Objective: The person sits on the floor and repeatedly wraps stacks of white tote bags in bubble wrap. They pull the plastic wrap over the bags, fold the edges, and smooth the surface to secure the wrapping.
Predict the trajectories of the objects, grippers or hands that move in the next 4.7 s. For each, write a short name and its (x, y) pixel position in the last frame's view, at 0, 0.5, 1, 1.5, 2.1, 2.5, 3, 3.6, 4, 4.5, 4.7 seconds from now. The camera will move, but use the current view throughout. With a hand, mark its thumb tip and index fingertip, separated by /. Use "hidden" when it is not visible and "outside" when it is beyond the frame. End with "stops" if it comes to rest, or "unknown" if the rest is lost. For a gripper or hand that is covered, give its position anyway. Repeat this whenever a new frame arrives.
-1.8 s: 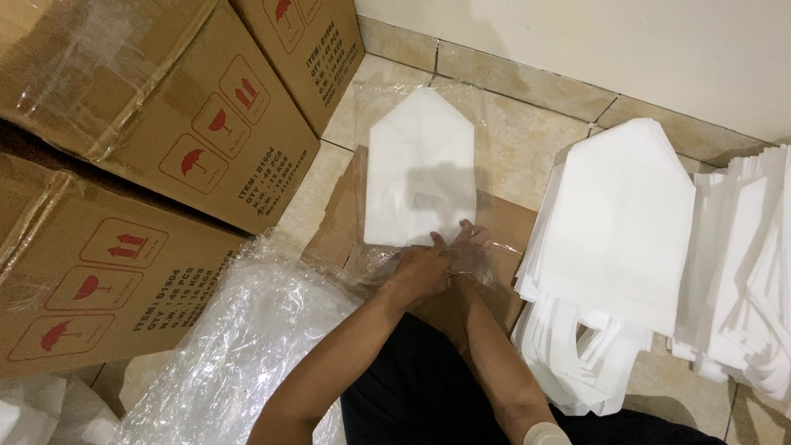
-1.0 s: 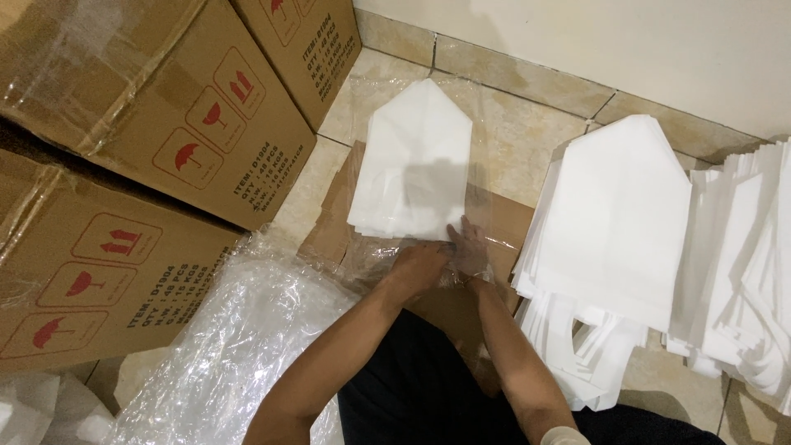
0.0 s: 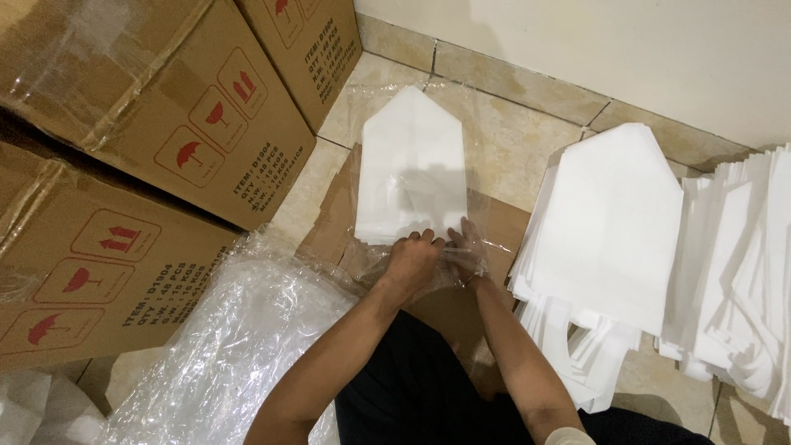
clear plastic sleeve: (413, 185) (419, 184) (413, 182) (413, 190) (428, 194) stops
white tote bag: (607, 230) (607, 230) (607, 230) (607, 230) (607, 230) (607, 230) (615, 222) (615, 222) (642, 230) (607, 239) (651, 222)
left hand: (429, 254)/(433, 250) (435, 256)/(438, 251) (429, 263)/(435, 254) (366, 287)/(377, 259) (474, 285)/(474, 260) (561, 320)/(594, 309) (556, 298)/(567, 269) (576, 270)/(561, 254) (662, 318)/(665, 298) (629, 284)/(623, 257) (770, 356)/(761, 333)
right hand: (438, 254)/(445, 230) (427, 263)/(421, 227) (413, 235)/(414, 214) (450, 288)/(458, 269) (581, 290)/(584, 279) (661, 347)/(655, 320) (656, 343)/(659, 324) (655, 329)/(661, 322) (648, 315)/(668, 284) (678, 331)/(691, 298) (718, 333)/(725, 306)

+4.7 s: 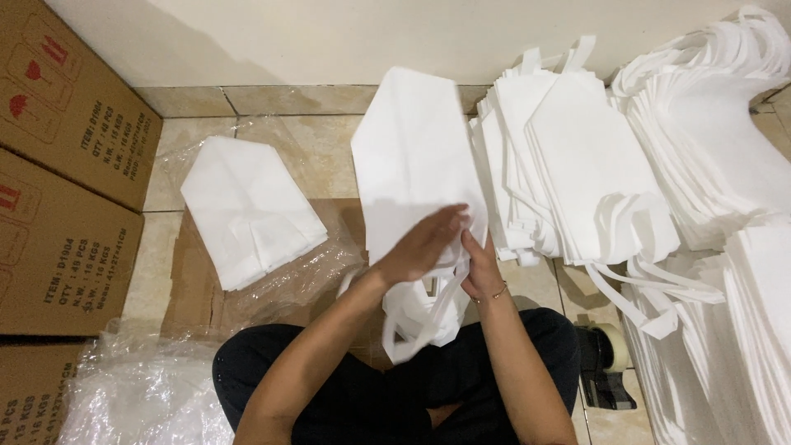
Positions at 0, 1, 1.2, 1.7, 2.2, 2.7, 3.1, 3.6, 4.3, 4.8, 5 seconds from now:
white tote bag: (417, 167) (427, 206) (427, 206) (429, 206) (429, 205) (427, 202) (428, 205) (425, 207) (427, 204) (435, 202) (409, 209)
left hand: (454, 222)/(466, 210) (381, 299)/(389, 251) (387, 300)/(390, 253) (404, 270)/(385, 246) (408, 260)/(386, 243) (413, 261)/(395, 251) (421, 266)/(402, 255) (414, 265)/(395, 246) (443, 285)/(430, 243) (395, 295)/(395, 264) (340, 300)/(337, 269)
right hand: (460, 223)/(462, 203) (464, 296)/(461, 261) (462, 288)/(460, 265) (457, 268)/(467, 265) (461, 262)/(496, 244) (422, 287)/(418, 257) (433, 282)/(431, 262) (467, 260)/(472, 250) (425, 262)/(444, 245) (454, 261)/(453, 256) (435, 276)/(437, 267)

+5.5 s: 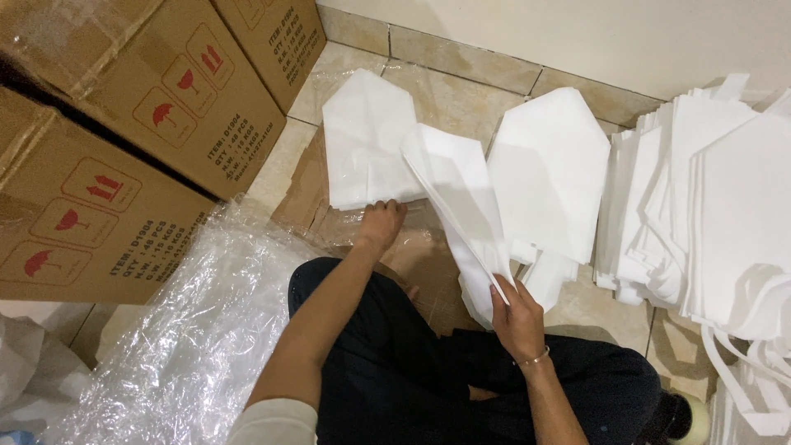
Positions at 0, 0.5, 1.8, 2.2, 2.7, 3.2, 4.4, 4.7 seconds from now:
clear plastic sleeve: (374, 155) (373, 145) (371, 138) (370, 136) (372, 132) (373, 133) (403, 146) (403, 146)
white tote bag: (457, 198) (424, 273) (369, 130) (369, 132) (372, 124) (370, 122) (403, 137) (403, 137)
left hand: (390, 228)/(397, 210) (353, 170)/(375, 155) (392, 200)/(404, 170) (387, 178)/(397, 164) (389, 189)/(399, 163) (384, 208)/(395, 185) (507, 219)/(500, 200) (489, 214)/(482, 203)
right hand: (495, 288)/(493, 274) (482, 358)/(476, 339) (387, 212)/(396, 188) (402, 185)/(415, 175) (386, 199)/(389, 191) (370, 209)/(368, 204) (585, 252)/(595, 249) (581, 250)/(588, 247)

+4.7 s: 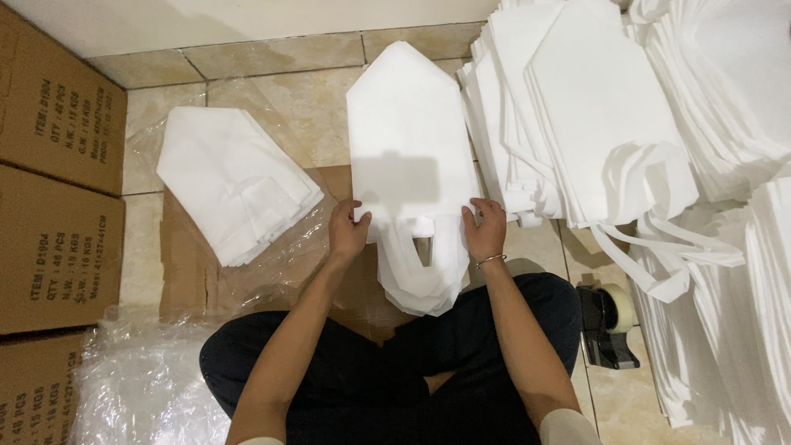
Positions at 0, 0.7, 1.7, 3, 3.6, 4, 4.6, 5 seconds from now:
clear plastic sleeve: (240, 195) (240, 195) (240, 195) (240, 195) (240, 195) (240, 195) (219, 201) (230, 191)
white tote bag: (409, 133) (396, 132) (413, 166) (388, 157) (408, 149) (359, 177) (311, 247) (337, 307)
left hand: (367, 214)/(358, 204) (408, 210)/(409, 199) (378, 213)/(358, 181) (410, 228)/(409, 206) (402, 239)/(397, 204) (302, 266)/(301, 232) (278, 264)/(273, 246) (268, 251)/(265, 233)
right hand: (465, 207)/(471, 201) (400, 209)/(413, 169) (461, 247)/(458, 221) (414, 246)/(410, 222) (444, 226)/(449, 208) (414, 244)/(414, 232) (392, 304)/(393, 291) (426, 353)/(420, 343)

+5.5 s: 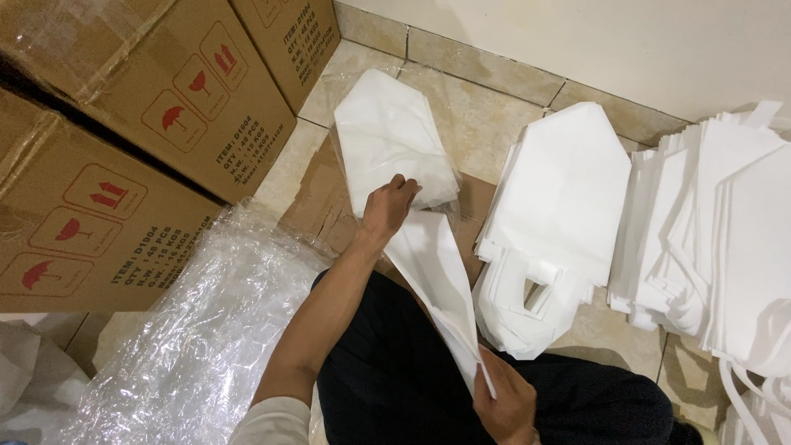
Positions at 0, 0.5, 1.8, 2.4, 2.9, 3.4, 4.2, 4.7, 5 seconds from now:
clear plastic sleeve: (392, 148) (391, 150) (394, 154) (397, 146) (397, 148) (392, 143) (399, 146) (402, 146) (408, 161)
white tote bag: (439, 284) (420, 227) (398, 165) (394, 145) (393, 143) (389, 138) (397, 141) (397, 148) (397, 148)
left hand: (417, 188)/(410, 190) (423, 189)/(406, 195) (417, 200)/(411, 207) (410, 209)/(411, 210) (407, 217)/(408, 205) (411, 216)/(408, 206) (411, 222)/(409, 208) (417, 236)/(419, 218) (466, 244)/(473, 227)
right hand: (483, 367)/(482, 350) (452, 322)/(452, 310) (415, 237)/(444, 233) (408, 224)/(416, 226) (407, 218)/(420, 225) (400, 177)/(414, 198) (408, 181)/(417, 188) (411, 238)/(410, 232) (542, 271)/(541, 258)

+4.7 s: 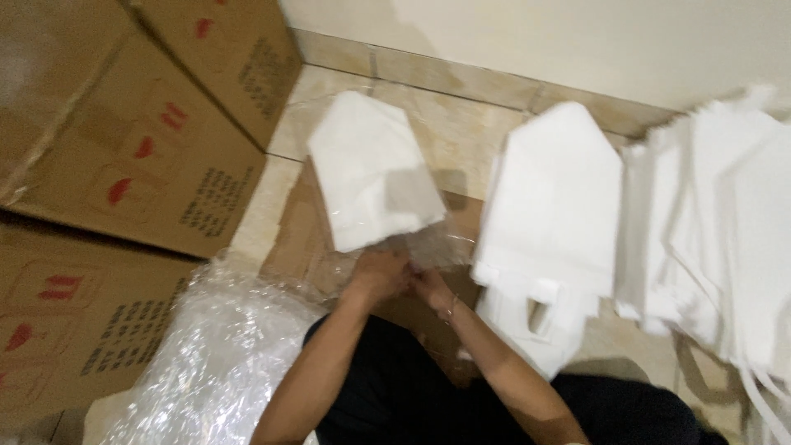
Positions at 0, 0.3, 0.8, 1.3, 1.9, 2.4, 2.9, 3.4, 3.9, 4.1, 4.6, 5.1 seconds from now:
clear plastic sleeve: (377, 183) (386, 197) stops
white tote bag: (554, 198) (554, 198) (554, 198) (553, 200) (546, 211) (586, 205) (589, 233) (547, 229) (547, 234) (542, 235) (548, 237) (564, 230)
left hand: (405, 283)/(404, 260) (458, 293)/(462, 270) (526, 296)/(526, 267) (500, 261)/(494, 250) (602, 307)/(607, 289) (609, 351)/(618, 304) (584, 348)/(584, 291) (530, 267)/(499, 226) (513, 278)/(513, 256) (511, 282)/(512, 257) (534, 294)/(520, 240) (566, 311)/(566, 261)
right hand: (400, 279)/(398, 270) (542, 301)/(539, 285) (598, 307)/(604, 294) (588, 301)/(599, 291) (601, 293)/(614, 266) (639, 306)/(608, 289) (627, 317)/(617, 310) (627, 313)/(643, 316) (585, 341)/(595, 314) (588, 318)/(600, 313) (583, 317)/(604, 312) (590, 328)/(619, 296)

